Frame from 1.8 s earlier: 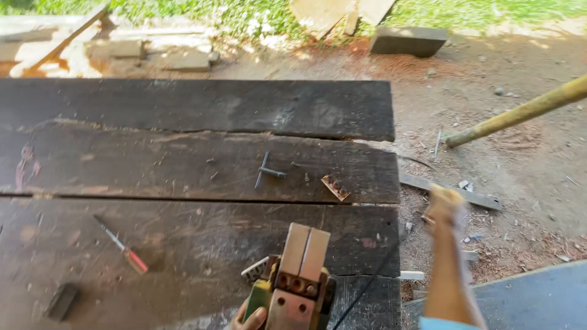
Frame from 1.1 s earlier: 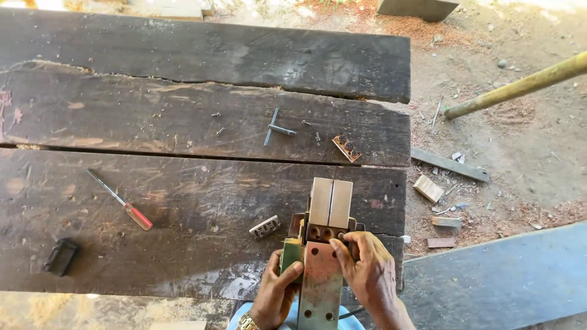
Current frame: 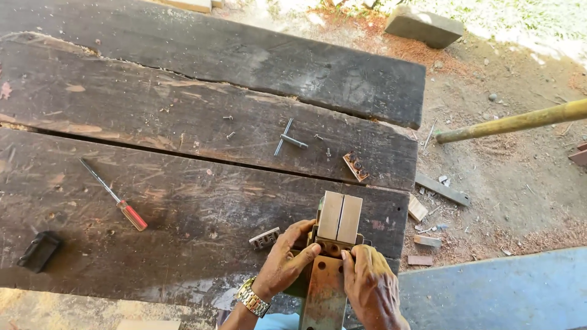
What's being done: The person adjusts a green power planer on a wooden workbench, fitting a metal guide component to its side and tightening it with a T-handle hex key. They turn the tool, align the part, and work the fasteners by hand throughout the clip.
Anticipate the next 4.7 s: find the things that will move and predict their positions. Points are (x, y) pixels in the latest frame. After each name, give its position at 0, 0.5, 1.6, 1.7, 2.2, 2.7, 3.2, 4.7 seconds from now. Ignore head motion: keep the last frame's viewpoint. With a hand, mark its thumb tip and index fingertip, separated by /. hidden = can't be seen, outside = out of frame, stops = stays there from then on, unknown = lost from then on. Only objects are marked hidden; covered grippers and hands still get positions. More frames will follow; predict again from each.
green power planer: (330, 261) (332, 256) (327, 262) (325, 260) (330, 259) (344, 266) (339, 264) (326, 263)
three-hole metal clamp plate: (334, 248) (334, 244) (329, 250) (328, 248) (333, 252) (348, 254) (343, 252) (328, 244)
left hand: (318, 247)/(314, 222) (317, 243)/(312, 219) (312, 247)/(308, 224) (312, 247)/(308, 223) (320, 255)/(317, 224) (333, 255)/(328, 223) (327, 252)/(322, 218) (294, 233)/(294, 235)
right hand: (345, 255)/(354, 255) (352, 258)/(354, 240) (339, 258)/(348, 246) (338, 255)/(347, 246) (339, 249)/(346, 244) (361, 265)/(367, 256) (356, 264)/(363, 258) (355, 267)/(360, 256)

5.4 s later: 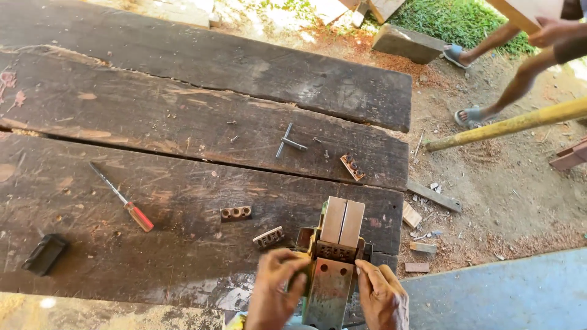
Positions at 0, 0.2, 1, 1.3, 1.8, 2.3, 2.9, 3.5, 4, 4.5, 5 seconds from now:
planer blade with slotted holder: (336, 252) (337, 251) (337, 251) (337, 252) (332, 253) (338, 257) (330, 261) (328, 261) (326, 259) (327, 254) (326, 252)
left hand: (298, 272)/(302, 257) (308, 281)/(313, 257) (309, 294)/(318, 258) (319, 295)/(316, 260) (317, 292)/(318, 257) (317, 293)/(321, 258) (312, 298)/(322, 277) (307, 289)/(316, 278) (304, 292)/(311, 275) (306, 291)/(311, 265) (300, 287)/(308, 256)
right hand: (361, 268)/(362, 258) (360, 269)/(362, 258) (351, 261)/(350, 257) (347, 267)/(354, 256) (347, 251)/(352, 256) (342, 266)/(353, 256) (346, 270)/(350, 258) (345, 272)/(347, 256) (342, 271)/(344, 257) (343, 267)/(346, 256) (346, 263)/(346, 250)

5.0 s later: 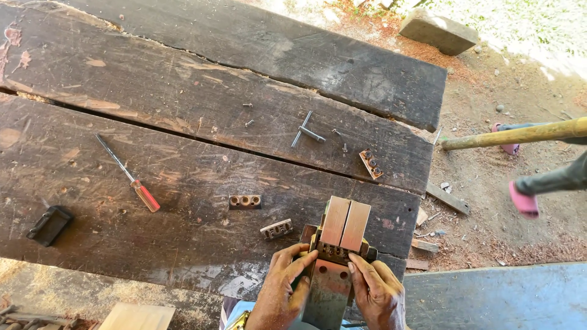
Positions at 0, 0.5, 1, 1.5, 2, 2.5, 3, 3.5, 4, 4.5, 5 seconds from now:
three-hole metal clamp plate: (244, 202) (244, 202) (244, 202) (244, 202) (244, 202) (244, 202) (244, 202) (238, 203) (260, 231) (336, 257) (335, 252)
planer blade with slotted holder: (334, 252) (336, 253) (337, 250) (337, 254) (339, 256) (337, 253) (344, 258) (341, 258) (342, 261) hidden hidden
left hand: (303, 284)/(314, 254) (303, 283)/(317, 256) (303, 282)/(318, 256) (303, 285)/(317, 257) (307, 284)/(321, 256) (307, 285)/(320, 256) (225, 215)/(219, 212) (225, 202)/(218, 205) (237, 233)/(236, 235) (315, 253)/(313, 261) (315, 250)/(311, 253)
right hand: (353, 265)/(355, 252) (352, 271)/(353, 255) (351, 272)/(357, 252) (351, 277)/(356, 256) (352, 275)/(356, 255) (351, 274)/(355, 254) (356, 273)/(366, 257) (363, 274)/(366, 263) (363, 278)/(366, 267) (351, 277)/(362, 262) (354, 268)/(358, 250)

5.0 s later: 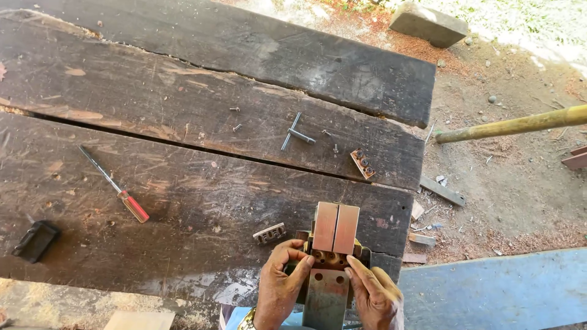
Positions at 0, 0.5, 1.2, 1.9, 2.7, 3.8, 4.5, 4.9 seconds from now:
three-hole metal clamp plate: (329, 258) (332, 260) (339, 260) (341, 260) (340, 260) (341, 258) stops
small dark bolt: hidden hidden (373, 277) (359, 264) hidden hidden hidden hidden
left hand: (310, 258)/(306, 260) (316, 254)/(305, 230) (319, 256)/(313, 228) (325, 254)/(317, 226) stops
right hand: (350, 273)/(353, 255) (357, 272)/(351, 255) (383, 278)/(375, 267) (360, 272)/(361, 263) (357, 266)/(358, 256) (353, 267)/(361, 253) (352, 260)/(357, 256) (348, 258)/(357, 260)

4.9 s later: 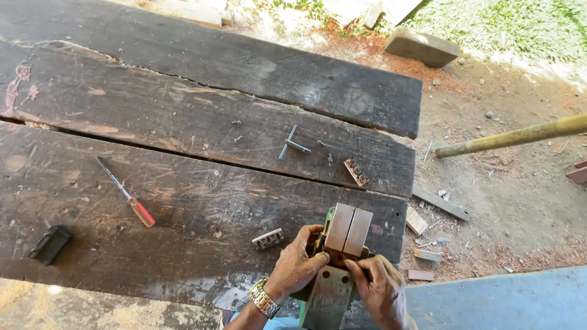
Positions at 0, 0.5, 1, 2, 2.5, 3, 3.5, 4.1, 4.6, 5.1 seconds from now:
right hand: (350, 265)/(360, 267) (347, 266)/(356, 262) (350, 262)/(358, 262) (347, 258)/(357, 260) (343, 256)/(355, 259) (345, 261)/(352, 257) stops

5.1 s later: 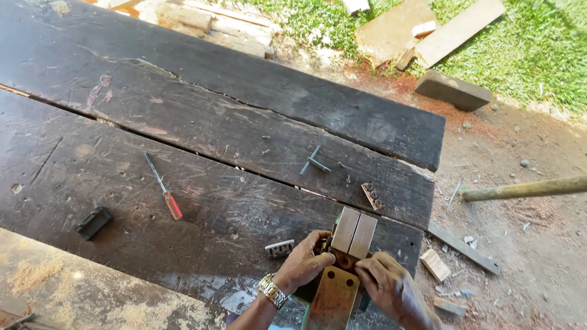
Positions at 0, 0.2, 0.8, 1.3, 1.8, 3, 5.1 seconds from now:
green power planer: (341, 274) (341, 274) (341, 273) (342, 273) (343, 269) (347, 261) hidden
three-hole metal clamp plate: (344, 261) (344, 262) (345, 258) (346, 260) (347, 255) (341, 244) hidden
right hand: (357, 270)/(361, 265) (358, 271)/(359, 263) (357, 269)/(361, 262) (360, 268)/(362, 263) (371, 252)/(363, 244) (347, 252)/(346, 244) unknown

